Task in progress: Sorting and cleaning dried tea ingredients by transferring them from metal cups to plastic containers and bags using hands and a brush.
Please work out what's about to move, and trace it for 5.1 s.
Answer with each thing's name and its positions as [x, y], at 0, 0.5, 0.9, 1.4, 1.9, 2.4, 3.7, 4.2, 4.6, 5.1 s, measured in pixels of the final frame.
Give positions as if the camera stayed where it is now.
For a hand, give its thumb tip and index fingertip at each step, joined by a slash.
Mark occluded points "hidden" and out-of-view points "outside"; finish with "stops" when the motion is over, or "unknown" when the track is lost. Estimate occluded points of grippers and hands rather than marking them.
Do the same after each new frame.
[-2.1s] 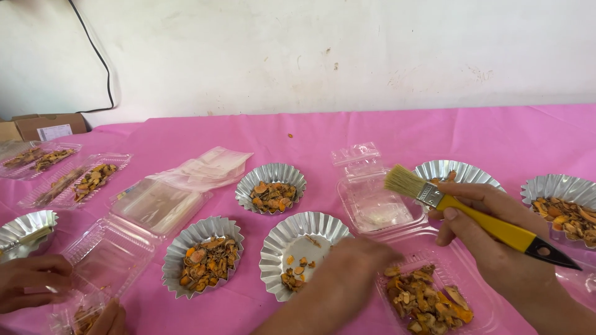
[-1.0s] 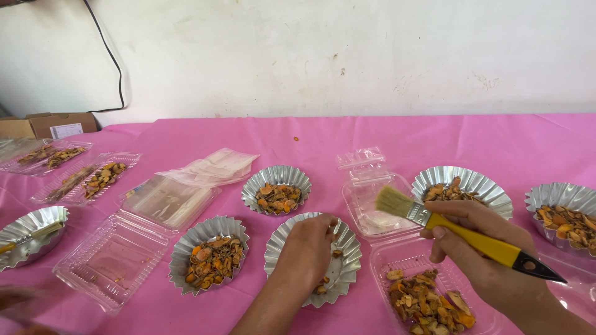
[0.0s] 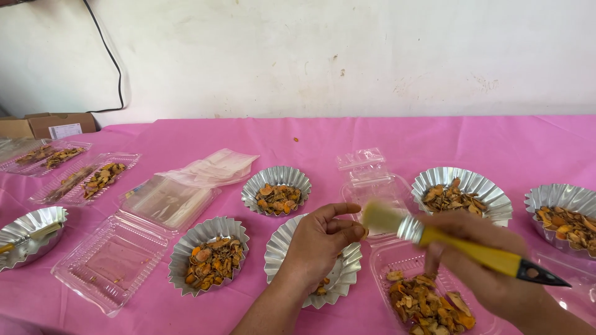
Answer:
yellow-handled brush: [461, 246] [434, 268] [502, 208] [506, 206] [507, 203] [505, 208] [496, 205] [488, 204] [479, 206] [479, 208]
small brown dried slice: [364, 232] [360, 220] [387, 90] [407, 219] [407, 219] hidden [401, 222] hidden hidden hidden
left hand: [366, 230]/[361, 209] [357, 218]/[352, 199] [397, 266]/[409, 253] [305, 262]/[331, 243] [378, 218]/[393, 221] [384, 216]/[386, 221] [388, 214]/[389, 222] [310, 274]/[334, 274] [295, 288]/[301, 283] [298, 258]/[312, 262]
right hand: [434, 251]/[418, 230] [409, 276]/[389, 269] [483, 207]/[469, 183] [479, 197]/[471, 181] [480, 199]/[480, 177] [480, 201]/[473, 182] [472, 199]/[466, 179] [466, 198]/[460, 181] [459, 203]/[454, 184] [460, 204]/[454, 184]

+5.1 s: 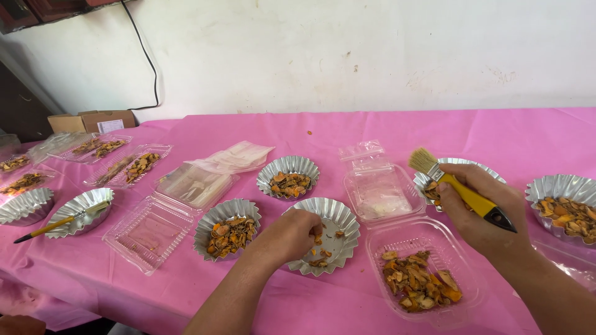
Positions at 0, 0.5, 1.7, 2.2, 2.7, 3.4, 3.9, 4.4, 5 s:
yellow-handled brush: [462, 191] [460, 191] [418, 224] [423, 221] [410, 227] [403, 226] [436, 221] [408, 244] [431, 232]
long orange dried slice: [317, 236] [313, 230] [365, 204] [363, 199] [382, 212] [376, 209] [363, 200] [355, 200] [365, 205]
left hand: [302, 236]/[316, 241] [301, 232]/[314, 232] [360, 206]/[366, 202] [358, 198]/[363, 197] [382, 217]/[386, 211] [375, 213]/[375, 198] [360, 200]/[360, 186] [358, 204]/[360, 182] [359, 204]/[356, 170]
right hand: [444, 187]/[440, 169] [442, 188]/[438, 171] [400, 225]/[387, 202] [404, 223]/[394, 198] [393, 225]/[384, 213] [387, 227]/[382, 211] [413, 217]/[405, 203] [391, 243]/[372, 233] [410, 233]/[395, 223]

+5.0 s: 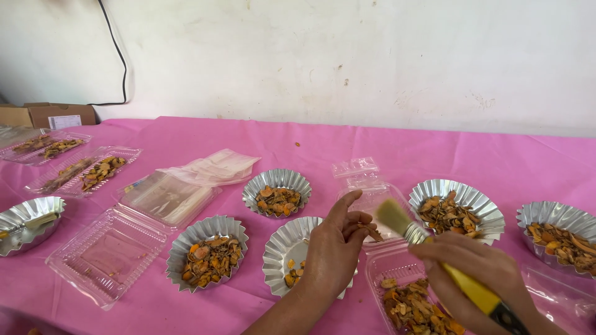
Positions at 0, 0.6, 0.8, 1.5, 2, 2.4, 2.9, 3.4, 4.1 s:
yellow-handled brush: [451, 268] [462, 235] [468, 231] [457, 234] [455, 235] [454, 238] [457, 260] [469, 262] [474, 245]
broad orange-brown dried slice: hidden hidden hidden hidden hidden hidden [348, 252] [357, 241] [357, 232]
left hand: [365, 231]/[361, 193] [415, 298]/[445, 278] [370, 271]/[405, 249] [309, 281]/[317, 276] [313, 291]/[323, 285] [313, 276]/[318, 278] [333, 253]/[341, 257] [354, 238]/[359, 233] [353, 227]/[353, 221]
right hand: [426, 267]/[411, 255] [441, 235]/[432, 225] [449, 230]/[437, 220] [438, 236]/[427, 225] [438, 237]/[427, 227] [437, 240]/[427, 229] [428, 260]/[410, 249] [449, 269]/[422, 263] [451, 247]/[425, 241]

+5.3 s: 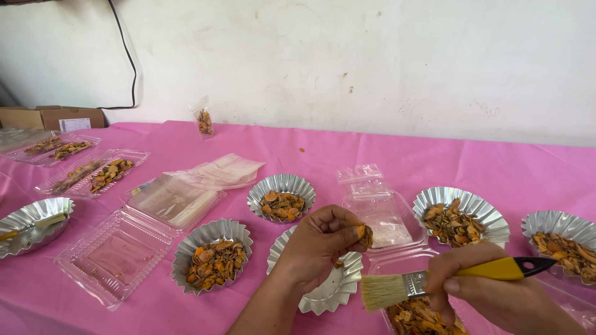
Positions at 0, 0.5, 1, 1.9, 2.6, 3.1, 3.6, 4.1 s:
yellow-handled brush: [458, 277] [474, 276] [475, 268] [483, 223] [496, 226] [478, 235] [473, 237] [453, 263]
broad orange-brown dried slice: [364, 235] [363, 241] [361, 235] [384, 255] hidden hidden hidden hidden
left hand: [362, 231]/[359, 226] [360, 241]/[358, 230] [360, 238]/[358, 227] [381, 255]/[385, 252] [306, 263]/[362, 248] [297, 272]/[301, 275] [307, 254]/[305, 262] [370, 226]/[376, 222]
right hand: [444, 284]/[426, 293] [462, 288]/[445, 300] [451, 280]/[433, 288] [460, 219]/[448, 212] [473, 222]/[462, 215] [457, 235]/[448, 229] [453, 235]/[443, 230] [430, 268]/[413, 268]

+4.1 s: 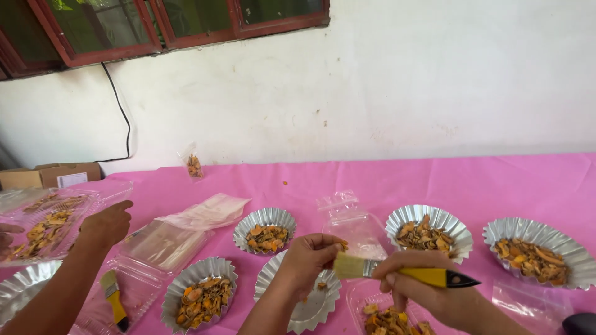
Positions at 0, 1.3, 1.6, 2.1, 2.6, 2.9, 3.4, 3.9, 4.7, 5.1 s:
yellow-handled brush: [406, 274] [406, 271] [393, 300] [407, 282] [416, 281] [430, 236] [425, 248] [417, 250] [417, 266] [423, 250]
small orange-brown dried slice: [344, 247] [338, 248] [338, 251] [340, 256] [345, 264] [360, 281] hidden hidden hidden hidden
thin orange dried slice: hidden hidden hidden hidden hidden hidden hidden hidden [326, 252] [343, 249]
left hand: [340, 249]/[345, 244] [334, 251]/[336, 245] [334, 251]/[338, 247] [340, 262]/[345, 258] [343, 265]/[347, 263] [357, 282]/[362, 282] [380, 298]/[380, 295] [290, 290]/[303, 281] [322, 258]/[326, 258] [339, 255]/[343, 252]
right hand: [388, 281]/[373, 282] [388, 271]/[372, 262] [374, 310]/[360, 309] [385, 292]/[371, 299] [398, 293]/[383, 303] [410, 236]/[398, 234] [408, 247]/[397, 244] [401, 252]/[392, 248] [396, 272]/[380, 264] [404, 257]/[389, 248]

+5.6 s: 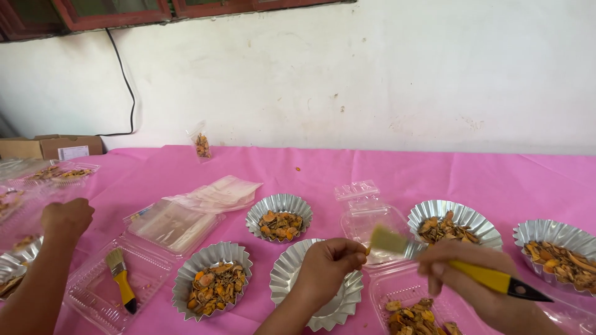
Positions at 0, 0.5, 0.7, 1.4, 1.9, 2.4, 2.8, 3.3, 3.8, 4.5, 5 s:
yellow-handled brush: [460, 265] [431, 282] [447, 273] [447, 253] [442, 256] [447, 270] [454, 262] [465, 252] [471, 251] [465, 272] [492, 235]
small orange dried chip: hidden hidden hidden hidden hidden [350, 252] [364, 251] [367, 254] [372, 256] [382, 264] [388, 269]
left hand: [365, 257]/[367, 253] [358, 254]/[361, 249] [356, 254]/[359, 249] [365, 311]/[395, 288] [326, 276]/[320, 281] [347, 257]/[353, 257] [361, 257]/[364, 260] [365, 260]/[369, 258] [371, 263]/[374, 257] [367, 255]/[371, 254] [389, 273]/[389, 269]
right hand: [439, 270]/[416, 264] [409, 283]/[392, 276] [423, 273]/[408, 268] [430, 254]/[418, 245] [428, 257]/[415, 246] [423, 274]/[406, 269] [431, 263]/[415, 254] [441, 254]/[429, 238] [443, 249]/[427, 241] [444, 280]/[422, 278] [466, 234]/[448, 228]

